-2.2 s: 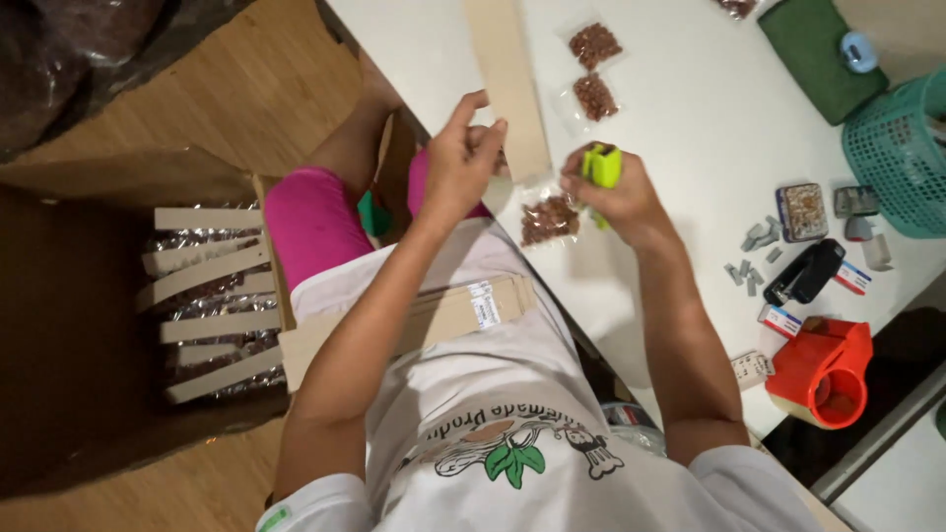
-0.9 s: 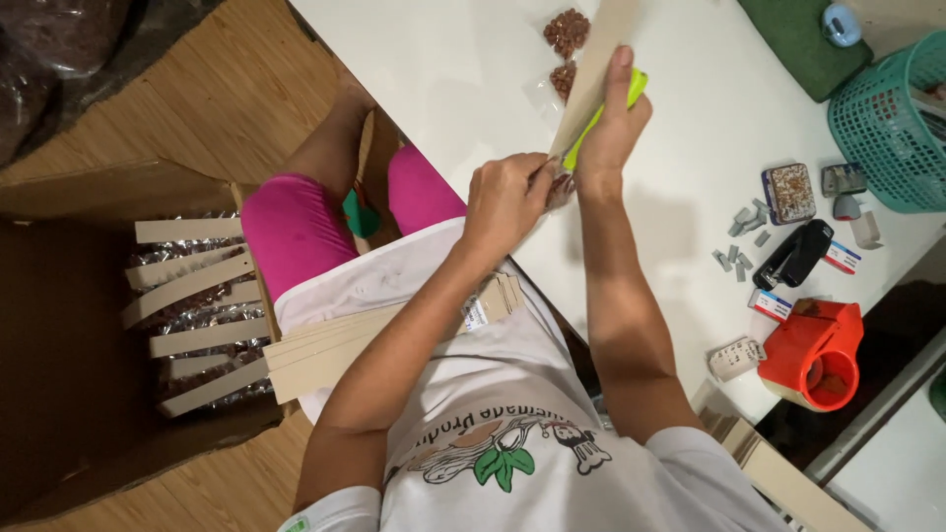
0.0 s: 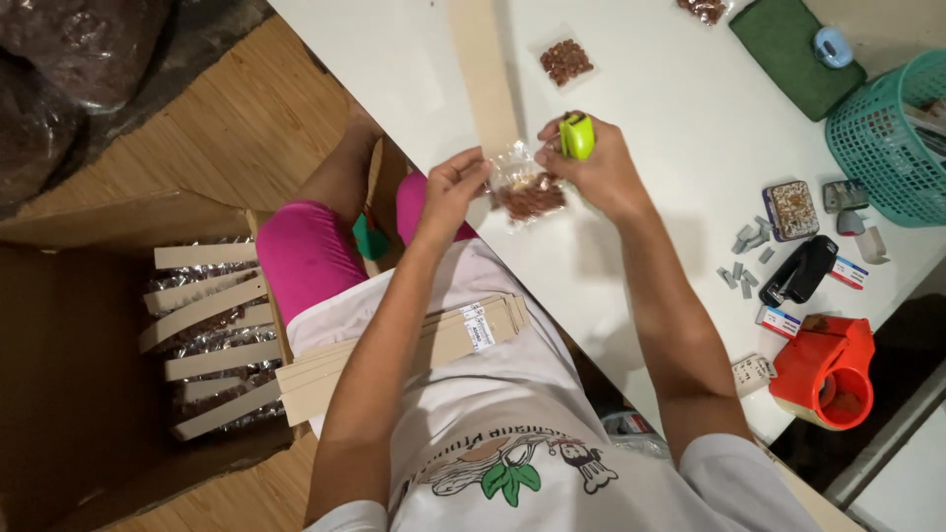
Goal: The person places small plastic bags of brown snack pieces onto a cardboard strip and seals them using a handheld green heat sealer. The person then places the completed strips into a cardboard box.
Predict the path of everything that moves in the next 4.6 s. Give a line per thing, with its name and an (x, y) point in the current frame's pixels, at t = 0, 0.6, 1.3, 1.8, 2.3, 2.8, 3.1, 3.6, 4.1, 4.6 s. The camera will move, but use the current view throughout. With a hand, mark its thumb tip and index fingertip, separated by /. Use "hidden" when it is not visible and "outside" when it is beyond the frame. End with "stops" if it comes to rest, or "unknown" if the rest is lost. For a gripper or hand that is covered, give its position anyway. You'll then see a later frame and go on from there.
lime green stapler: (576, 139) (613, 122) (575, 120) (580, 58) (573, 122) (571, 127) (559, 97) (593, 38) outside outside
labelled cardboard strip: (485, 77) (515, 78) (546, 90) (474, 79) (466, 61) (491, 62) (535, 63) (481, 67) (477, 51) (480, 61)
small bag of brown snacks: (535, 207) (532, 201) (546, 200) (537, 210) (511, 197) (518, 203) (530, 203) (531, 207) (534, 190) (538, 176)
small bag of brown snacks: (523, 183) (530, 185) (544, 185) (533, 195) (507, 181) (516, 187) (529, 187) (527, 186) (531, 159) (532, 140)
small bag of brown snacks: (565, 61) (565, 61) (565, 61) (553, 60) (519, 133) (515, 162) (532, 168) (519, 166) (523, 148) (525, 141)
left hand: (490, 165)/(488, 147) (509, 157)/(516, 155) (523, 168)/(519, 198) (498, 170)/(495, 157) (475, 143)/(477, 135) (495, 139)/(502, 140) (517, 143)/(512, 177) (490, 142)/(490, 166) (494, 136)/(496, 159) (499, 135)/(502, 158)
right hand: (539, 162)/(543, 138) (643, 65)/(604, 98) (593, 57)/(577, 102) (546, 48)/(550, 50) (528, 142)/(537, 124) (529, 143)/(547, 133) (565, 32)/(551, 72) (580, 55)/(573, 36) outside outside

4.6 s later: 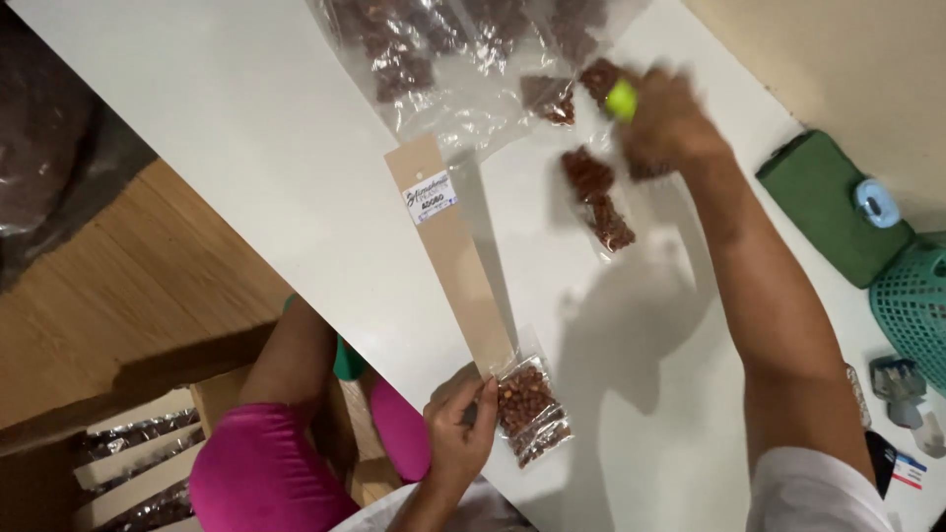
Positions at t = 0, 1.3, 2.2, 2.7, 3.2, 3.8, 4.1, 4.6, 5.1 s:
lime green stapler: (622, 100) (614, 288) (577, 370) (631, 389) (599, 378) (673, 408) (588, 364) (586, 378) (604, 411)
labelled cardboard strip: (461, 273) (463, 288) (511, 328) (558, 367) (572, 366) (504, 322) (513, 345) (509, 353) (556, 382)
small bag of brown snacks: (542, 442) (537, 454) (541, 487) (547, 522) (557, 525) (550, 484) (557, 514) (557, 515) outside
small bag of brown snacks: (535, 424) (532, 436) (536, 469) (548, 505) (557, 509) (544, 464) (551, 494) (551, 495) (562, 531)
small bag of brown snacks: (525, 396) (524, 418) (533, 472) (553, 516) (565, 518) (541, 461) (548, 496) (549, 497) outside
small bag of brown snacks: (608, 225) (608, 225) (520, 395) (545, 430) (554, 441) (527, 400) (535, 431) (536, 434) (550, 462)
small bag of brown snacks: hidden (578, 345) (578, 345) hidden hidden (574, 393) (527, 404) (529, 414) (548, 444)
left hand: (490, 380)/(496, 401) (486, 383)/(486, 366) (487, 416)/(500, 383) (535, 437)/(546, 427) (543, 444)/(553, 425) (495, 380)/(500, 361) (516, 413)/(521, 389) (503, 409)/(515, 403) (538, 443)/(554, 442)
right hand: (618, 124)/(622, 68) (586, 290)/(580, 237) (530, 386)/(544, 367) (657, 355)/(616, 347) (611, 337)/(583, 347) (614, 414)/(622, 394) (541, 379)/(551, 363) (549, 391)/(562, 368) (609, 380)/(579, 391)

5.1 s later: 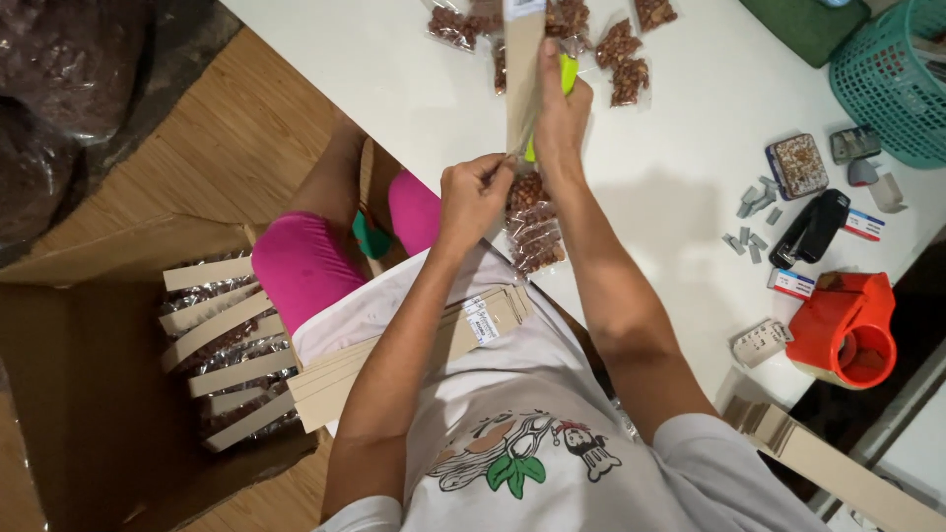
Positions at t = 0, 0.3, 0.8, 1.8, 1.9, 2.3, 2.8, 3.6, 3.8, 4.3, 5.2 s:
lime green stapler: (553, 98) (568, 99) (603, 126) (565, 104) (571, 96) (647, 58) (616, 154) (567, 114) (600, 95) (562, 90) (559, 133)
labelled cardboard strip: (520, 103) (495, 115) (480, 131) (536, 115) (538, 116) (500, 139) (493, 145) (515, 133) (523, 131) (529, 132) (510, 138)
small bag of brown snacks: (540, 259) (545, 266) (547, 271) (548, 274) (548, 275) (563, 286) (563, 284) (564, 289) (563, 290) (561, 294) (568, 297)
small bag of brown snacks: (537, 244) (539, 250) (539, 255) (546, 258) (546, 259) (555, 269) (555, 268) (558, 273) (557, 274) (557, 277) (561, 281)
small bag of brown snacks: (534, 228) (534, 234) (532, 239) (543, 241) (543, 242) (548, 252) (546, 252) (552, 256) (551, 257) (552, 260) (554, 264)
small bag of brown snacks: (531, 213) (528, 217) (524, 223) (540, 225) (542, 226) (540, 235) (537, 234) (546, 238) (545, 239) (547, 244) (548, 248)
small bag of brown snacks: (526, 191) (522, 197) (512, 198) (538, 208) (539, 210) (533, 218) (529, 216) (539, 219) (540, 221) (541, 227) (541, 231)
small bag of brown snacks: hidden hidden (562, 135) (540, 186) (539, 189) (528, 194) (520, 192) (536, 202) (538, 203) (539, 210) (535, 213)
small bag of brown snacks: (628, 81) (628, 81) (628, 81) (628, 81) (628, 81) (627, 84) (593, 136) (532, 176) (537, 181) (539, 186) (529, 195)
small bag of brown snacks: (616, 44) (616, 44) (616, 44) (616, 44) (616, 44) (616, 44) (616, 44) (616, 44) (616, 44) (616, 44) (524, 164)
left hand: (511, 164)/(526, 167) (494, 162)/(502, 166) (477, 162)/(475, 158) (523, 156)/(538, 155) (527, 156)/(539, 159) (496, 163)/(499, 189) (487, 158)/(490, 155) (512, 149)/(521, 153) (512, 151)/(525, 160) (517, 155)/(527, 160) (495, 155)/(502, 139)
right hand: (548, 47)/(535, 93) (530, 93)/(546, 100) (570, 130)/(587, 111) (575, 44)/(552, 82) (575, 46)/(542, 65) (620, 57)/(641, 62) (604, 166)/(618, 143) (532, 141)/(541, 120) (610, 42)/(581, 75) (558, 45)/(541, 71) (524, 166)/(540, 147)

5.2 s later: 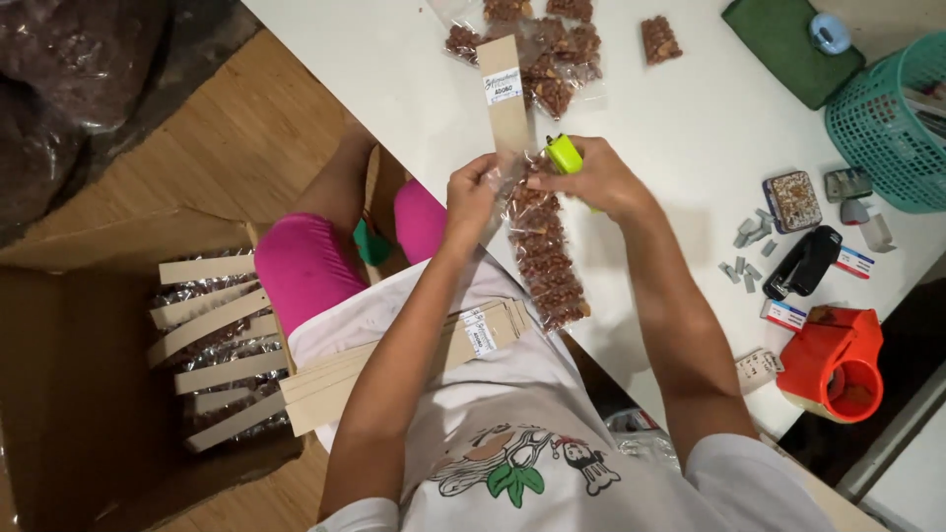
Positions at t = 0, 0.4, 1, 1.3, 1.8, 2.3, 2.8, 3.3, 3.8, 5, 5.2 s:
lime green stapler: (565, 155) (577, 154) (653, 148) (661, 176) (622, 154) (560, 123) (594, 108) (566, 108) (594, 155) (583, 136) (606, 103)
labelled cardboard strip: (516, 157) (516, 161) (504, 178) (503, 178) (518, 172) (519, 165) (537, 170) (534, 170) (513, 182) (533, 181) (545, 184)
small bag of brown snacks: (565, 315) (564, 315) (570, 316) (569, 314) (566, 319) (569, 320) (568, 320) (566, 326) (574, 328) stops
small bag of brown snacks: (559, 299) (559, 299) (562, 299) (561, 299) (560, 302) (561, 303) (563, 304) (560, 310) (567, 311) stops
small bag of brown snacks: (553, 282) (551, 283) (554, 282) (553, 282) (554, 286) (556, 287) (557, 288) (556, 293) (560, 295) stops
small bag of brown snacks: (547, 266) (545, 266) (547, 266) (545, 266) (547, 269) (549, 271) (552, 271) (551, 277) stops
small bag of brown snacks: (541, 248) (539, 249) (539, 249) (538, 249) (542, 253) (544, 255) (548, 255) (545, 260) (546, 262) (552, 266) (554, 262)
small bag of brown snacks: (537, 231) (535, 231) (531, 233) (530, 233) (537, 237) (539, 237) (546, 238) (541, 244) (539, 246) (547, 248) (550, 246)
small bag of brown snacks: (532, 213) (532, 215) (526, 218) (525, 218) (532, 221) (534, 221) (545, 222) (538, 227) (532, 230) (543, 232) (548, 230)
small bag of brown snacks: (529, 183) (529, 194) (519, 201) (517, 201) (525, 205) (530, 206) (544, 208) (537, 213) (527, 213) (539, 215) (545, 213)
small bag of brown snacks: hidden hidden (630, 163) (622, 161) (556, 210) (527, 189) (545, 192) (537, 198) (520, 196) (537, 201) (545, 199)
small bag of brown snacks: hidden hidden hidden hidden hidden hidden hidden hidden (603, 111) (534, 184) (545, 182)
left hand: (501, 172)/(508, 158) (507, 156)/(512, 156) (493, 165)/(490, 185) (489, 163)/(489, 167) (498, 165)/(500, 158) (503, 160)/(511, 165) (523, 164)/(529, 164) (521, 167)/(527, 172) (491, 163)/(493, 160) (514, 155)/(520, 154) (529, 156)/(536, 156)
right hand: (529, 185)/(545, 168) (535, 182)/(549, 164) (627, 167)/(636, 153) (641, 191)/(653, 163) (581, 185)/(588, 162) (530, 151)/(536, 129) (611, 53)/(570, 88) (564, 65)/(548, 102) (592, 167)/(603, 145) (544, 140)/(555, 121) (627, 47)/(588, 79)

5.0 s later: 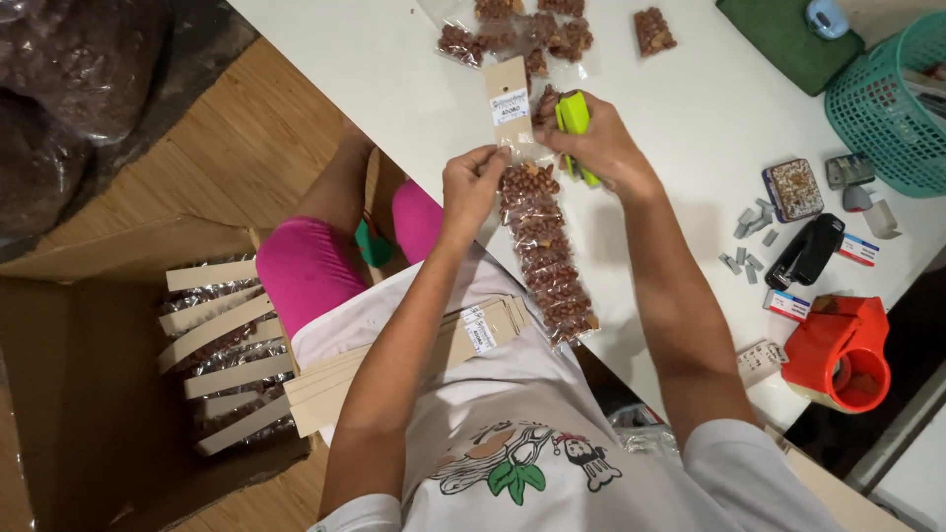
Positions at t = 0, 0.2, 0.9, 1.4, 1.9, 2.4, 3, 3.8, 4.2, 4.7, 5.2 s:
lime green stapler: (575, 130) (595, 96) (595, 103) (612, 117) (575, 124) (588, 93) (664, 107) (506, 273) (514, 291) (462, 286) (471, 248)
labelled cardboard strip: (526, 177) (538, 179) (519, 207) (524, 208) (536, 207) (557, 213) (537, 212) (526, 234) stops
small bag of brown snacks: (548, 262) (549, 258) (548, 274) (553, 273) (555, 274) (561, 276) (556, 267) hidden hidden (551, 280) (551, 280)
small bag of brown snacks: (542, 244) (545, 241) (540, 258) (545, 256) (548, 257) (558, 258) (551, 250) hidden hidden (543, 264) (543, 264)
small bag of brown snacks: (538, 228) (542, 225) (533, 241) (538, 239) (543, 241) (556, 242) (546, 233) hidden hidden (535, 248) (535, 248)
small bag of brown snacks: (534, 211) (539, 209) (527, 225) (532, 224) (538, 225) (555, 226) (534, 221) hidden hidden (528, 234) (528, 234)
small bag of brown snacks: (531, 197) (538, 194) (520, 209) (524, 208) (535, 207) (555, 210) (535, 201) (521, 218) stops
small bag of brown snacks: (528, 180) (538, 178) (513, 193) (518, 192) (533, 191) (556, 195) (534, 184) (510, 199) stops
small bag of brown snacks: (548, 106) (548, 106) (548, 106) (565, 179) (530, 172) (557, 180) (534, 167) (481, 122) stops
left hand: (507, 151)/(513, 151) (521, 152)/(529, 152) (491, 166)/(498, 179) (492, 160)/(490, 149) (509, 147)/(513, 147) (546, 147)/(549, 165) (505, 149)/(504, 143) (540, 314)/(517, 250) (534, 314)/(526, 236) (481, 288)/(445, 282) (511, 241)/(464, 252)
right hand: (535, 136)/(546, 116) (613, 39)/(576, 73) (564, 102)/(606, 96) (576, 145)/(576, 122) (539, 141)/(544, 118) (598, 33)/(576, 83) (657, 95)/(664, 70) (526, 263)/(515, 282) (521, 288)/(518, 311) (763, 235)/(783, 233) (592, 268)/(583, 247)

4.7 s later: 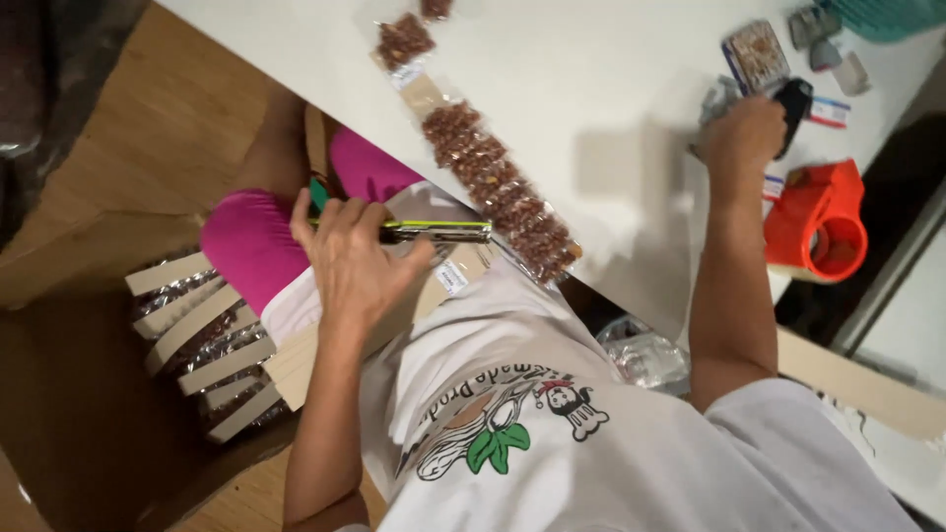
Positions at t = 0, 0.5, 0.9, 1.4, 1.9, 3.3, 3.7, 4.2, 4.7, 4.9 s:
lime green stapler: (406, 231) (412, 189) (405, 185) (438, 185) (473, 48) (513, 67) (516, 23) (551, 23) (614, 77) (642, 100)
labelled cardboard strip: (480, 166) (480, 166) (480, 166) (480, 166) (480, 166) (496, 168) (506, 168) (506, 181) outside (109, 423)
small bag of brown snacks: (556, 262) (556, 262) (556, 262) (556, 262) (556, 262) (561, 293) (557, 294) (554, 291) hidden hidden
small bag of brown snacks: (544, 247) (544, 247) (544, 247) (544, 247) (544, 247) (556, 277) (552, 278) hidden hidden hidden
small bag of brown snacks: (532, 232) (532, 232) (532, 232) (532, 232) (532, 232) (546, 261) (544, 261) hidden hidden hidden
small bag of brown snacks: (520, 217) (520, 217) (520, 217) (520, 217) (520, 217) (536, 243) (535, 244) hidden hidden hidden
small bag of brown snacks: (508, 202) (508, 202) (508, 202) (508, 202) (508, 202) (525, 227) (526, 227) hidden hidden hidden
small bag of brown snacks: (497, 186) (497, 186) (497, 186) (497, 186) (497, 186) (517, 209) (518, 209) hidden hidden hidden
small bag of brown snacks: (485, 171) (485, 171) (485, 171) (485, 171) (485, 171) (508, 192) (512, 192) hidden hidden hidden
small bag of brown snacks: (473, 157) (473, 157) (473, 157) (473, 157) (473, 157) (499, 176) (507, 175) hidden hidden hidden
small bag of brown snacks: (461, 142) (461, 142) (461, 142) (461, 142) (461, 142) (493, 159) (505, 156) hidden hidden hidden
small bag of brown snacks: (451, 126) (451, 126) (451, 126) (451, 126) (451, 126) (483, 143) (502, 140) hidden hidden hidden
small bag of brown snacks: (404, 40) (404, 40) (404, 40) (404, 40) (404, 40) (476, 124) (500, 122) (501, 138) (68, 435) hidden
strip of staples: hidden (541, 172) (474, 183) hidden hidden hidden hidden hidden hidden hidden
left hand: (424, 229)/(391, 230) (451, 171)/(408, 195) (444, 166)/(403, 196) (471, 172)/(440, 184) (464, 135)/(434, 131) (451, 91)/(458, 94) (476, 85)/(481, 82) (486, 120)/(494, 110) outside (131, 452)/(135, 448)
right hand: (731, 119)/(752, 113) (547, 186)/(532, 164) (487, 195)/(468, 171) (444, 153)/(467, 184) (460, 72)/(470, 40) (485, 98)/(483, 57) outside outside unknown

